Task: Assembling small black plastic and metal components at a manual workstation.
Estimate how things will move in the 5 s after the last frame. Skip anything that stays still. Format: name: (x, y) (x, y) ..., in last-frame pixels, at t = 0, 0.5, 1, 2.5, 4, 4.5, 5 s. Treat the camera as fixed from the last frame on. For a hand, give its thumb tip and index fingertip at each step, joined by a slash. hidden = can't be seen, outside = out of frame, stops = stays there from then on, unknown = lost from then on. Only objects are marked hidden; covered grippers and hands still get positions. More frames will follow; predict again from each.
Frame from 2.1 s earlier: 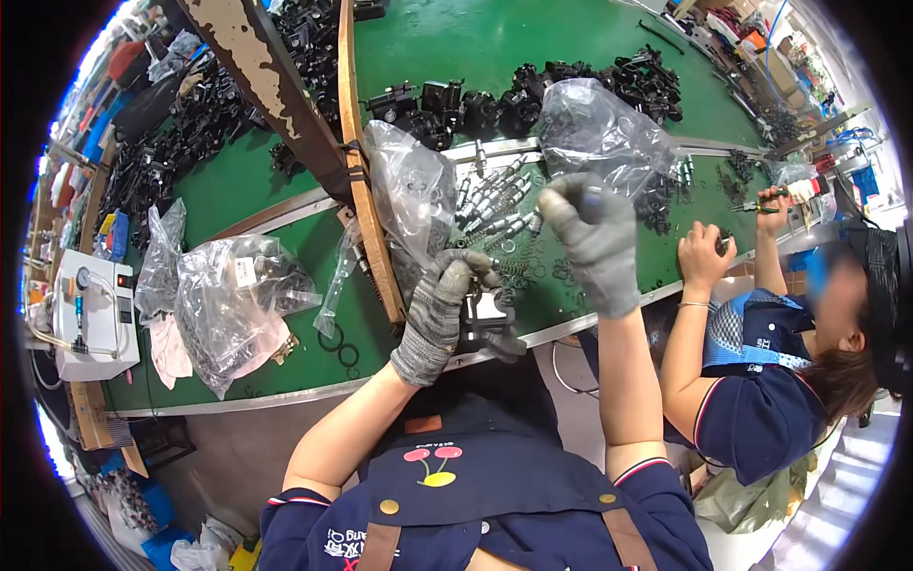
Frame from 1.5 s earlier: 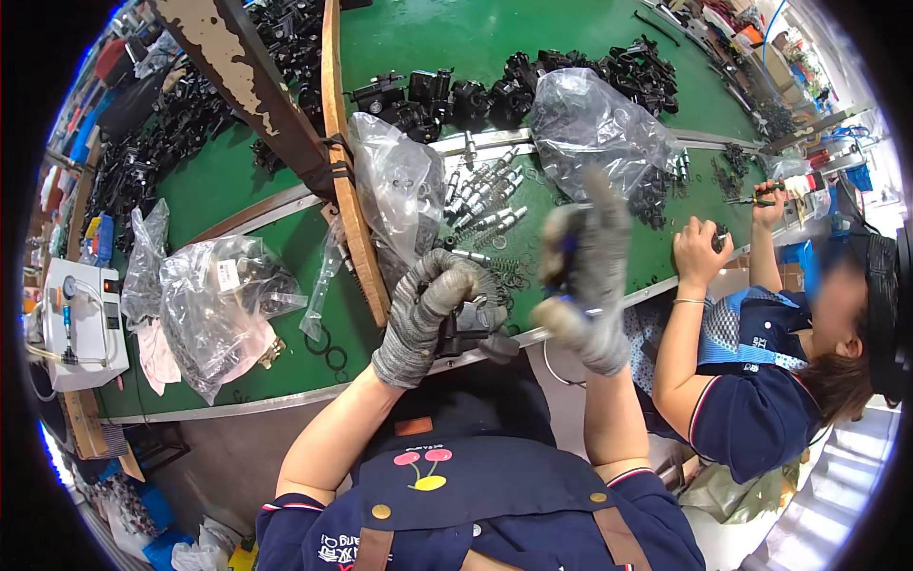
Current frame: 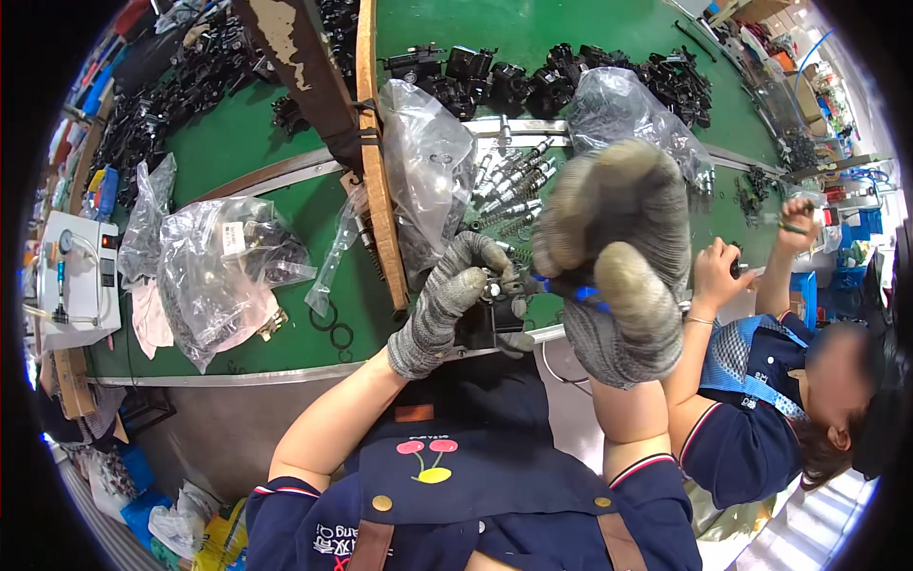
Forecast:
black brake cylinder housing: (494, 314) (492, 318) (482, 324) (484, 323) (475, 319) (478, 327) (493, 324)
blue-handled screwdriver: (582, 293) (586, 312) (591, 305) hidden (636, 236) (544, 311) (599, 344)
left hand: (485, 266)/(504, 257) (500, 281)/(507, 254) (505, 304)/(504, 235) (472, 282)/(486, 266) (459, 270)/(492, 272) (487, 292)/(495, 262) (481, 302)/(493, 258)
right hand: (631, 254)/(622, 135) (532, 289)/(548, 168) (489, 272)/(514, 167) (640, 208)/(660, 190) (626, 237)/(639, 236) (497, 306)/(498, 297) (551, 293)/(667, 190)

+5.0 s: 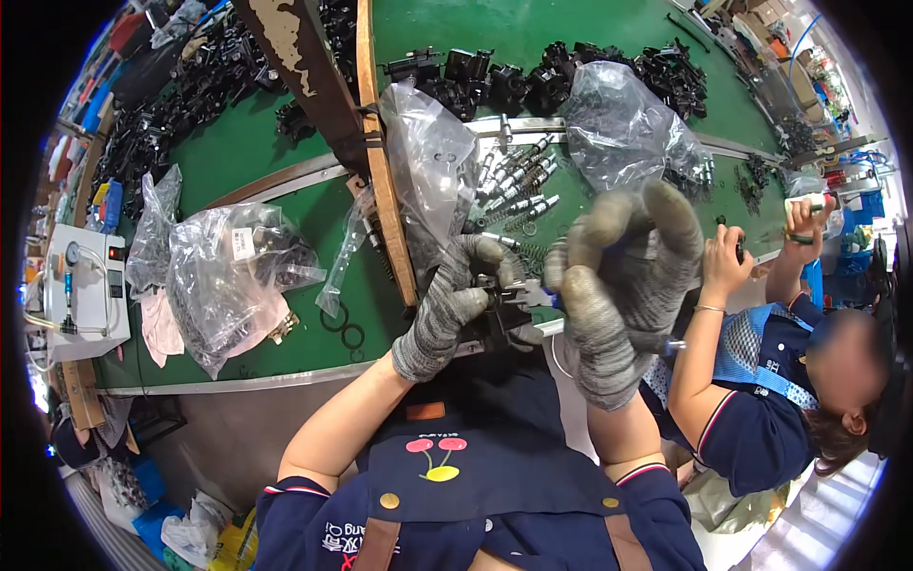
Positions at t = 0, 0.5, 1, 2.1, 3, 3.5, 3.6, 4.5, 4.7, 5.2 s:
black brake cylinder housing: (508, 89) (508, 89) (508, 89) (455, 311) (483, 304) (482, 328) (481, 336) (488, 320) stops
blue-handled screwdriver: (606, 323) (600, 352) (600, 279) (511, 334) (598, 191) (571, 307) (545, 343) (600, 232) (597, 227) (618, 239)
silver piston with spring: hidden hidden hidden hidden (537, 151) (518, 262) (506, 285) hidden hidden (488, 289)
left hand: (490, 292)/(500, 250) (503, 294)/(498, 254) (513, 331)/(510, 291) (477, 367)/(517, 328) (452, 241)/(507, 260) (467, 267)/(525, 257) (467, 270)/(522, 257) (498, 264)/(510, 271) (501, 260)/(512, 267) (485, 263)/(505, 268)
right hand: (558, 276)/(662, 172) (525, 291)/(600, 207) (618, 236)/(645, 191) (506, 326)/(477, 312) (523, 175)/(520, 174) (505, 294)/(517, 264) (500, 309)/(508, 289) (616, 234)/(657, 199) (607, 229)/(649, 191) (634, 212)/(649, 164)

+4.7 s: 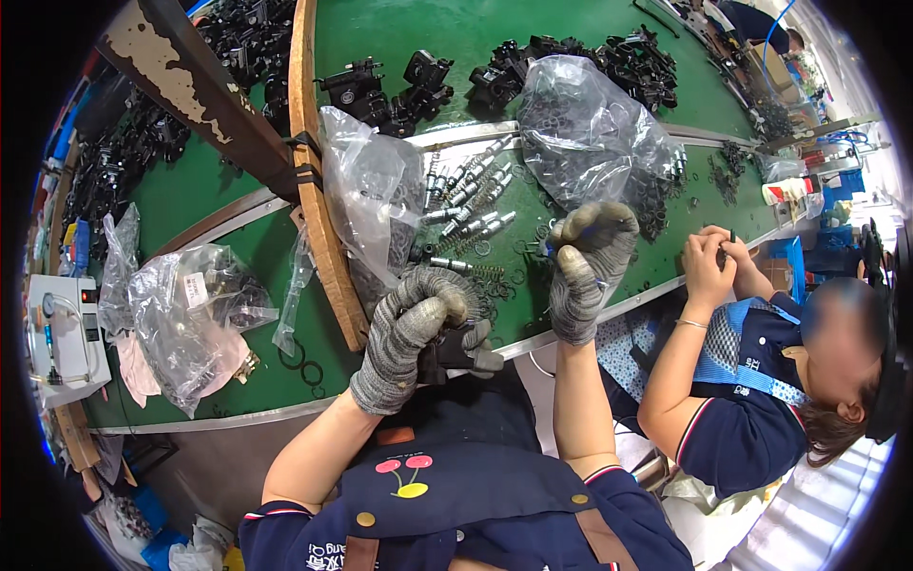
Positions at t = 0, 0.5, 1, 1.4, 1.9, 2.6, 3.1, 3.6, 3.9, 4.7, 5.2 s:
black brake cylinder housing: (448, 350) (444, 363) (455, 355) (454, 357) (456, 364) hidden hidden hidden (454, 383) (464, 370) (456, 361)
blue-handled screwdriver: (553, 250) (571, 274) (507, 389) (512, 378) (560, 362) (447, 385) (416, 327) (503, 389) (540, 413) (596, 267) (530, 377)
silver piston with spring: hidden (433, 333) (461, 316) (464, 318) hidden hidden hidden hidden (446, 355) (455, 350) hidden
left hand: (442, 305)/(458, 307) (425, 309)/(452, 307) (447, 302)/(471, 292) (460, 315)/(475, 289) (476, 319)/(479, 283) (439, 321)/(455, 289) (396, 278)/(445, 254) (385, 308)/(421, 287) (411, 319)/(460, 309) (420, 309)/(472, 305) (423, 317)/(466, 295)
right hand: (564, 252)/(611, 205) (588, 243)/(608, 182) (444, 384)/(453, 202) (469, 349)/(464, 242) (453, 322)/(462, 251) (397, 348)/(368, 242) (381, 325)/(402, 205) (430, 543)/(464, 569) (515, 375)/(519, 365) (588, 255)/(601, 242) (477, 357)/(484, 332)

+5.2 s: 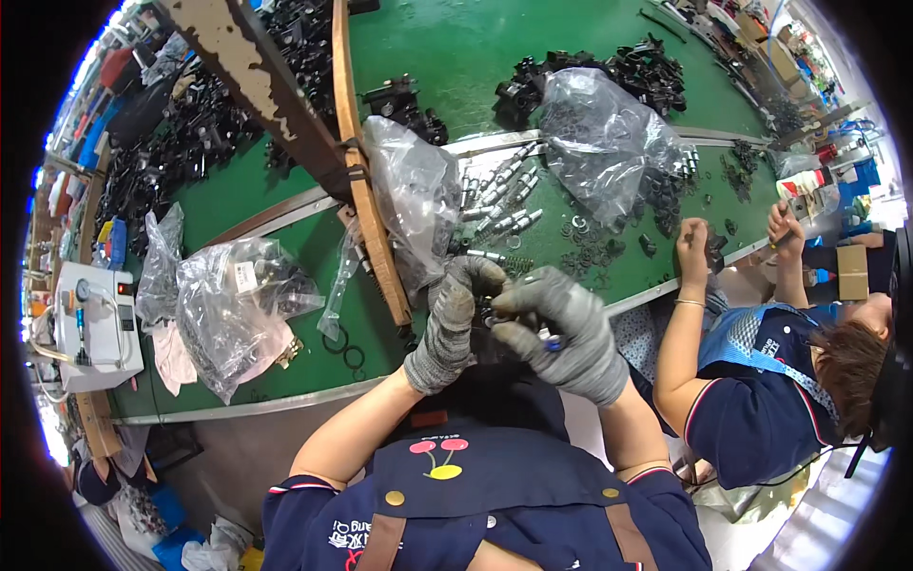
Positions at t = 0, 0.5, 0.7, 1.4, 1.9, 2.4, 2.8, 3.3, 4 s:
black brake cylinder housing: (486, 325) (491, 322) (492, 321) (498, 316) (496, 319) (493, 323) (491, 325) (419, 362) hidden
blue-handled screwdriver: (551, 341) (509, 288) (514, 281) (609, 326) (573, 333) (545, 330) (609, 348) (612, 277) hidden
left hand: (457, 291)/(493, 279) (463, 287)/(487, 256) (458, 285)/(481, 253) (484, 305)/(493, 256) (477, 309)/(485, 247) (452, 274)/(476, 238) (475, 315)/(481, 270) (396, 286)/(437, 306) (247, 258)/(235, 232)
right hand: (504, 325)/(510, 302) (477, 310)/(489, 290) (481, 299)/(495, 288) (552, 277)/(605, 185) (510, 290)/(568, 175) (506, 284)/(524, 182) (539, 301)/(617, 200) (578, 254)/(588, 218) (527, 256)/(539, 195)

